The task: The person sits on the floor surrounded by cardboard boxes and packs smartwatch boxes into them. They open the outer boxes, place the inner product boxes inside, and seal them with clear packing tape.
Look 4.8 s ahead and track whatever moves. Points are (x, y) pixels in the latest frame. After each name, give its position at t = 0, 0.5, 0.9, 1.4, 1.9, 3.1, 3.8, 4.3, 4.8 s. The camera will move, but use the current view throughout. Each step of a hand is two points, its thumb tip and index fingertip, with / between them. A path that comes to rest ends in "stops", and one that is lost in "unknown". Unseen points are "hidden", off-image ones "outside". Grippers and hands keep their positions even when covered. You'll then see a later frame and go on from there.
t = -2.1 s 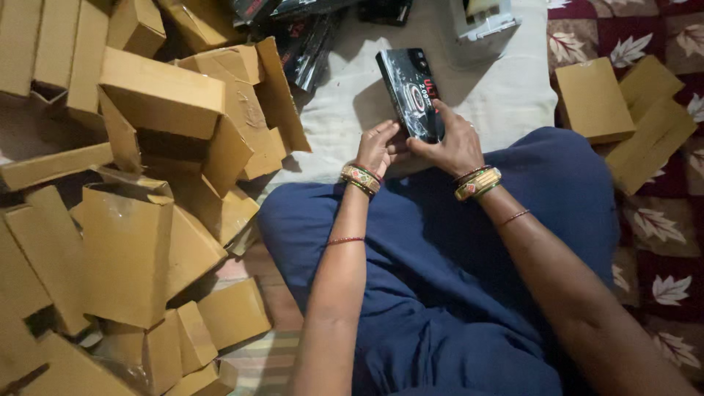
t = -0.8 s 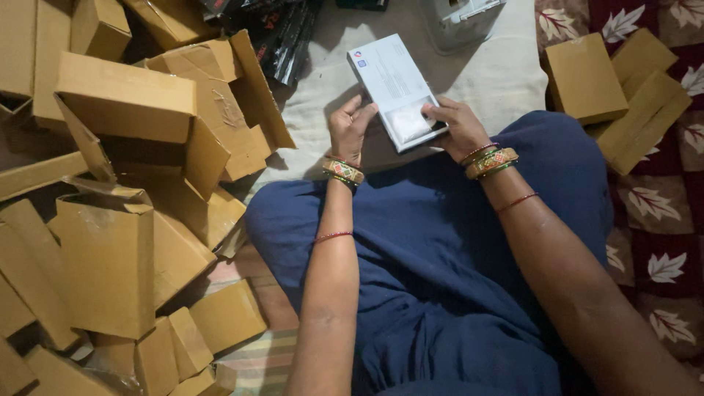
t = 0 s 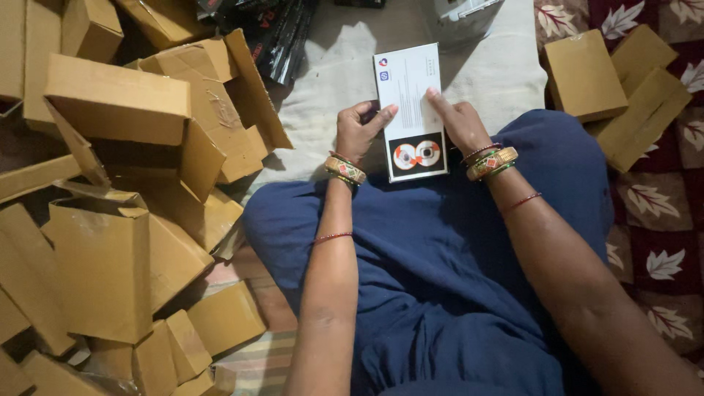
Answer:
black Ultra smartwatch box: (410, 112) (387, 92) (377, 77) (384, 88) (384, 95) (535, 61) (495, 88) (503, 86) (514, 80)
brown cardboard box: (224, 106) (224, 106) (224, 106) (224, 106) (193, 103) (365, 111) (403, 137) (401, 137) (409, 144)
left hand: (394, 110)/(394, 110) (365, 97)/(385, 94) (374, 104)/(370, 86) (282, 133)/(283, 158) (238, 147)/(172, 185) (325, 107)/(316, 99) (388, 132)/(385, 131) (429, 145)/(408, 154) (436, 160)/(452, 119)
right hand: (431, 95)/(432, 125) (393, 137)/(395, 104) (396, 143)/(396, 108) (397, 134)/(427, 87) (399, 149)/(432, 87) (588, 57)/(591, 60) (545, 69)/(557, 62) (541, 74)/(555, 74) (556, 73)/(572, 74)

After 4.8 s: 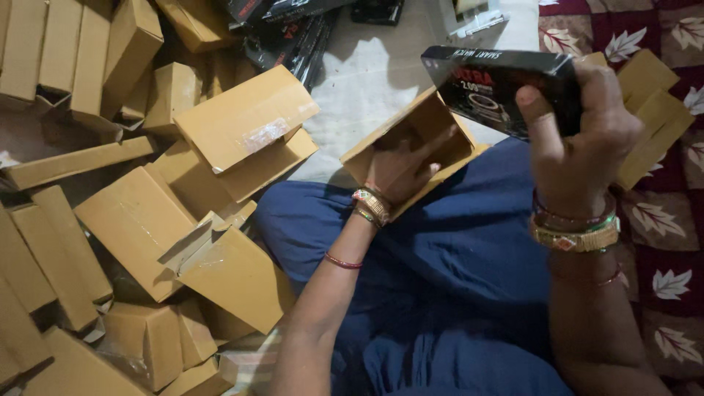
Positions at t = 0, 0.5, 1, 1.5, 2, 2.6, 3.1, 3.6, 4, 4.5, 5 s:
black Ultra smartwatch box: (497, 92) (453, 128) (386, 137) (385, 143) (385, 147) (390, 148) (408, 130) (411, 131) (414, 134) (387, 139) (387, 139)
brown cardboard box: (411, 152) (396, 153) (379, 140) (384, 154) (388, 156) (388, 155) (396, 141) (398, 142) (410, 134) (387, 138) (392, 136)
left hand: (437, 167)/(452, 129) (433, 170)/(424, 157) (386, 171)/(374, 181) (388, 168)/(384, 162) (417, 181)/(356, 119) (416, 177)/(358, 122) (423, 164)/(373, 118) (419, 162)/(379, 122) (405, 146)/(393, 128) (372, 146)/(357, 130) (356, 141)/(331, 138)
right hand: (533, 87)/(551, 88) (485, 118)/(506, 113) (407, 115)/(419, 102) (416, 130)/(412, 122) (411, 155)/(390, 134) (440, 132)/(448, 83) (452, 117)/(457, 106) (456, 111)/(463, 116) (470, 106)/(479, 110) (414, 146)/(434, 131) (440, 130)/(456, 106)

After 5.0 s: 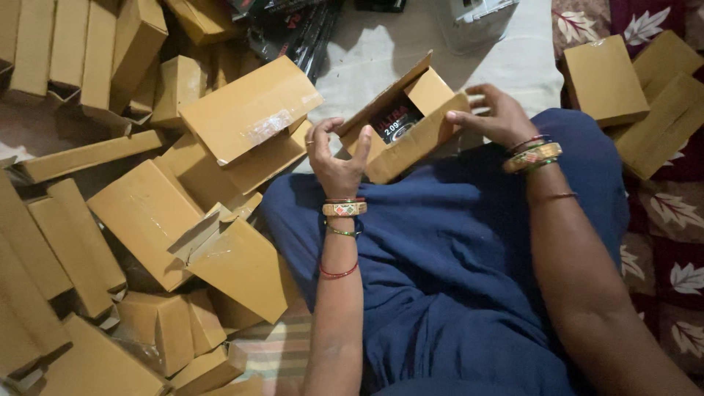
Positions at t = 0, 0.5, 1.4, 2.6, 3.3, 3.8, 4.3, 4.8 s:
brown cardboard box: (403, 123) (410, 126) (416, 111) (420, 113) (415, 113) (419, 112) (420, 110) (412, 116)
strip of clear packing tape: hidden hidden hidden hidden (509, 43) (520, 36) (543, 79) (413, 114)
left hand: (367, 128)/(341, 124) (404, 178)/(377, 146) (415, 163)/(397, 116) (428, 154)/(423, 109) (425, 156)/(419, 102) (428, 155)/(406, 100) (427, 150)/(406, 93) (425, 147)/(369, 96)
right hand: (451, 117)/(468, 93) (444, 119)/(466, 112) (455, 86)/(472, 91) outside/(515, 3) (510, 45)/(517, 45) (527, 38)/(527, 40) (546, 59)/(550, 62) (424, 106)/(423, 105)

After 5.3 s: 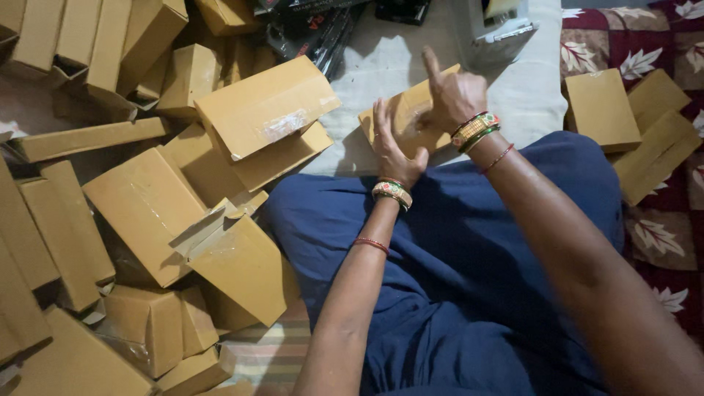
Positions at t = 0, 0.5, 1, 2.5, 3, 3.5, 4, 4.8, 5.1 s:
brown cardboard box: (418, 116) (427, 114) (424, 110) (428, 132) (430, 133) (427, 132) (426, 137) (438, 107) (438, 117)
strip of clear packing tape: (418, 118) (416, 118) hidden (427, 134) (427, 134) (427, 134) (427, 134) (427, 134) hidden
left hand: (418, 147)/(378, 98) (392, 136)/(361, 111) (389, 134)/(368, 110) (382, 139)/(376, 137) (368, 128)/(369, 147) (409, 141)/(385, 138) (397, 145)/(386, 139) (374, 150)/(381, 114) (385, 133)/(391, 125)
right hand: (419, 128)/(434, 48) (421, 132)/(425, 102) (410, 134)/(415, 95) (426, 131)/(448, 99) (412, 143)/(421, 108) (427, 144)/(485, 92) (466, 116)/(483, 91) (543, 88)/(507, 83) (477, 109)/(489, 100)

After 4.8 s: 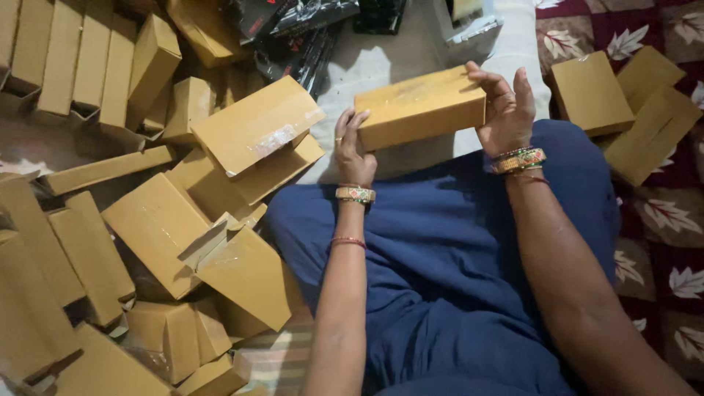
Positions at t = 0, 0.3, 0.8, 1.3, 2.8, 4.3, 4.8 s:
brown cardboard box: (419, 108) (423, 117) (420, 115) (424, 117) outside stops
brown cardboard box with torn tape mark: (259, 141) (259, 141) (259, 141) (259, 141) (259, 141) (432, 99) (441, 100)
left hand: (362, 154)/(364, 119) (373, 137)/(378, 129) (408, 129)/(366, 125) (372, 123)/(371, 134) (320, 123)/(308, 126) (443, 166)/(438, 152) (392, 106)/(373, 92)
right hand: (517, 82)/(483, 80) (460, 107)/(472, 97) (422, 124)/(454, 89) (459, 105)/(477, 88) (653, 88)/(652, 83) (380, 213)/(355, 200) (453, 111)/(505, 48)

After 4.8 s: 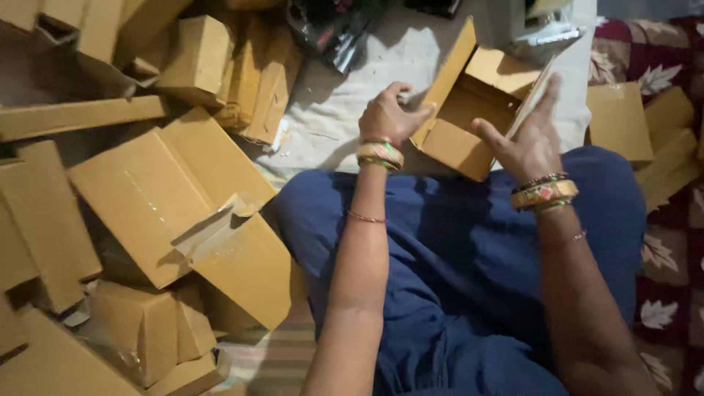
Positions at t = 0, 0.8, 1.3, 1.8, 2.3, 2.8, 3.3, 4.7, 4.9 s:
brown cardboard box with torn tape mark: (482, 108) (346, 108) (346, 108) (346, 108) (346, 108) (346, 108) (346, 108) (343, 104) (354, 93)
black Ultra smartwatch box: hidden hidden hidden outside (461, 98) (456, 81) (466, 77) (460, 93) (462, 86)
left hand: (425, 101)/(406, 81) (410, 56)/(404, 47) (449, 96)/(440, 89) (468, 109)/(448, 84) (426, 110)/(417, 81) (430, 108)/(428, 100) (444, 89)/(448, 94) (385, 112)/(368, 108) (395, 115)/(391, 112)

